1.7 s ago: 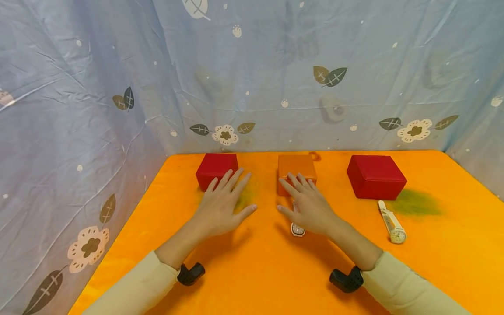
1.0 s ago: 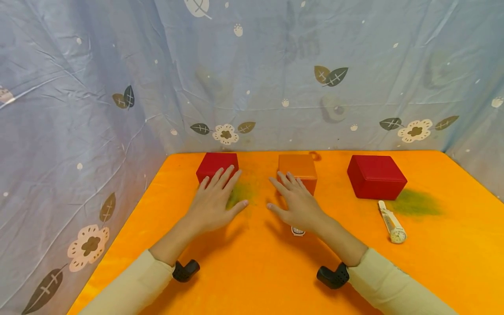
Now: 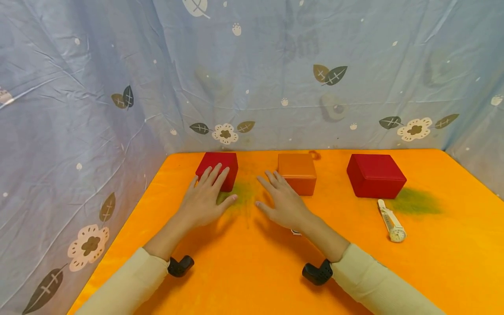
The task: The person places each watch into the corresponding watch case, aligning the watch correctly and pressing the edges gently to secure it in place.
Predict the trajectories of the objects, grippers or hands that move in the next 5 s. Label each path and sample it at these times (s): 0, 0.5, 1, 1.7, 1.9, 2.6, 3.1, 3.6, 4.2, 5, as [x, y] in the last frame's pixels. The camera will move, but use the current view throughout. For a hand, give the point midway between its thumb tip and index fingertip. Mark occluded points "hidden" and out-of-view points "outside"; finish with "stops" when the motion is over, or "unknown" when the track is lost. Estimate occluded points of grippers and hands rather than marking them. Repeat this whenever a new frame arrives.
right hand: [257, 190] [252, 190] [247, 187] [240, 182] [239, 182] [234, 183] [232, 183] [233, 182] [231, 179] [228, 178]

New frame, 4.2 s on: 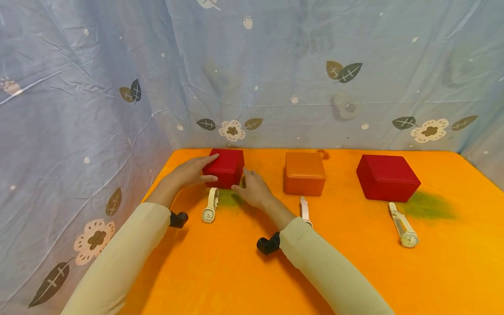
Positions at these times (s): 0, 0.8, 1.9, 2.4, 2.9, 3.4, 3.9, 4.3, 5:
left hand: [217, 168] [217, 168] [217, 166] [218, 163] [218, 162] [215, 166] [209, 162] [212, 173] [211, 173]

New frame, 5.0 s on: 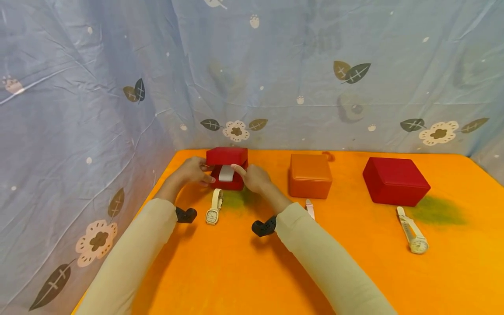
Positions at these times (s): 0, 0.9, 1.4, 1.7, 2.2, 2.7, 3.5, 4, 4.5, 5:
left hand: [214, 174] [215, 175] [215, 175] [215, 175] [215, 175] [215, 174] [223, 169] [226, 170] [228, 172] [228, 165]

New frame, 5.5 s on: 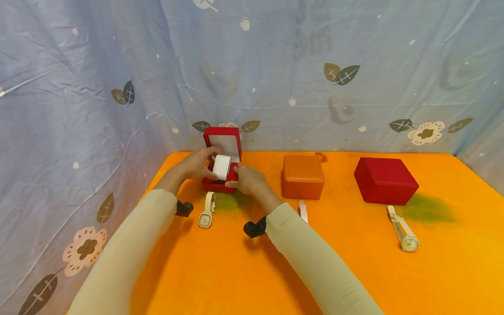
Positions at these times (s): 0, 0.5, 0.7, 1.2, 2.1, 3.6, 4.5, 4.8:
white watch cushion: [221, 167] [217, 166] [214, 168] [210, 169] [210, 173] [200, 175] [201, 180] [203, 180]
left hand: [220, 167] [215, 165] [212, 167] [209, 171] [207, 175] [197, 176] [197, 180] [201, 181]
right hand: [230, 175] [230, 175] [231, 176] [231, 175] [230, 175] [209, 196] [209, 202] [212, 202]

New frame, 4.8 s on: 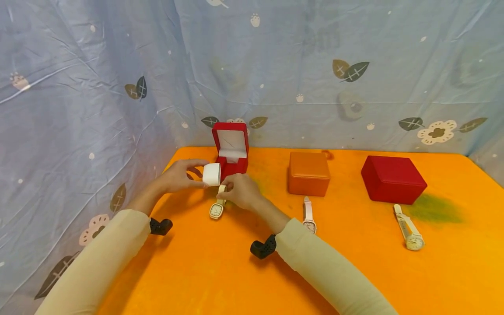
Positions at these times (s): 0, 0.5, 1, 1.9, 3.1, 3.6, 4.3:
white watch cushion: [211, 174] [214, 177] [219, 180] [226, 184] [226, 179] stops
cream square-faced watch: [218, 207] [226, 202] [227, 194] [234, 186] [240, 183] [241, 182] [245, 178]
left hand: [208, 175] [211, 178] [217, 182] [223, 188] [223, 182] stops
right hand: [219, 196] [228, 190] [235, 184] [238, 175] [237, 180] [239, 187] [244, 183]

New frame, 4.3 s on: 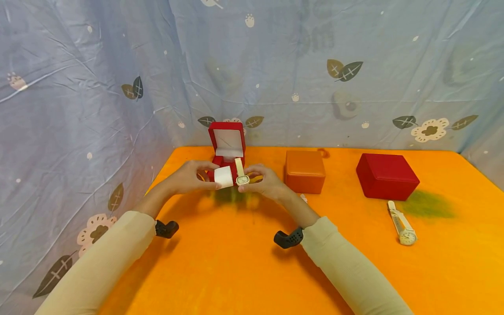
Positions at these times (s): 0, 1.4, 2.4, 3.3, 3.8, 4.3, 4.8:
white watch cushion: [224, 177] [229, 184] [236, 182] [235, 181] [236, 180] [238, 182] [242, 184]
left hand: [220, 180] [227, 184] [235, 183] [232, 182] [233, 181] [235, 182] [239, 183]
right hand: [241, 182] [246, 173] [245, 176] [243, 178] stops

